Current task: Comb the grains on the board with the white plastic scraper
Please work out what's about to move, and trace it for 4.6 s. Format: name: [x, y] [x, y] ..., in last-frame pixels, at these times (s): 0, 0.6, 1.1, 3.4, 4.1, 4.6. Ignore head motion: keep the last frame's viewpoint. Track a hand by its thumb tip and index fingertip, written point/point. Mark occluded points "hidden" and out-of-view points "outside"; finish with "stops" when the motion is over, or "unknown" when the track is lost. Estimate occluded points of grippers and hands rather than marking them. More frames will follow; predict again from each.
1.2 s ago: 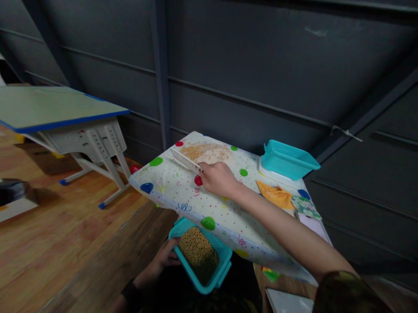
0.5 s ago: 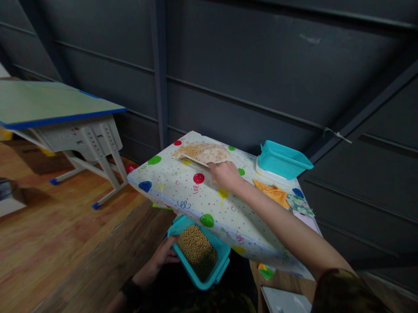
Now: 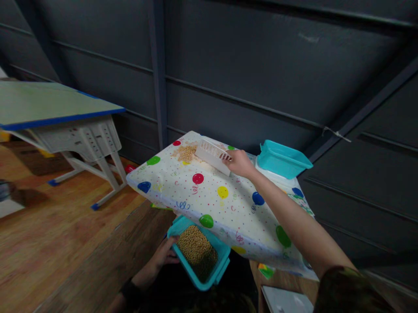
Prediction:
white slotted plastic scraper: [213, 156] [225, 150] [217, 159] [202, 179] [208, 165] [205, 177]
teal tub of soybeans: [198, 251] [197, 251] hidden [174, 249] [170, 250] [167, 243]
pile of mixed grains: [195, 153] [203, 155] stops
right hand: [225, 160]/[223, 163] [234, 156]/[234, 156] [235, 164]/[228, 164] [222, 180]/[208, 177] [223, 169]/[222, 162] [217, 176]/[216, 172]

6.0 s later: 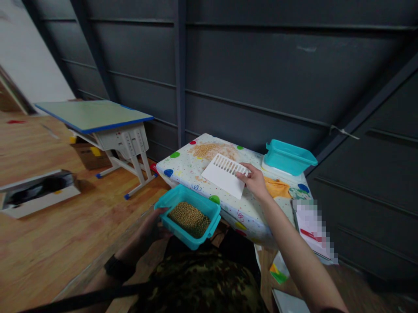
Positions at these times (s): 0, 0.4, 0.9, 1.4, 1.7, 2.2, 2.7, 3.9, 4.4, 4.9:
white slotted plastic scraper: [226, 175] [228, 172] [225, 179] [224, 175] [217, 180] [226, 167] [220, 165] [210, 177] [226, 164] [227, 165]
right hand: [236, 173]/[237, 166] [239, 171]/[239, 164] [235, 176]/[236, 169] [233, 173]/[234, 166] [228, 176]/[229, 169] [234, 165]/[236, 160] [229, 164]/[231, 158] [220, 175]/[221, 168] [235, 164]/[236, 159] [238, 165]/[238, 161]

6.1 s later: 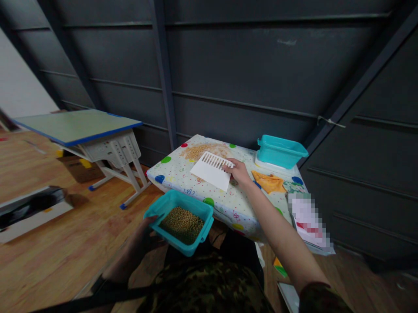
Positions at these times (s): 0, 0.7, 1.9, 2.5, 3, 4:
white slotted plastic scraper: [212, 170] [211, 171] [207, 177] [205, 182] [202, 185] [224, 164]
right hand: [222, 167]/[222, 161] [220, 169]/[221, 163] [216, 174]/[217, 168] [215, 180]/[217, 173] [212, 183]/[214, 175] [234, 158]/[235, 157]

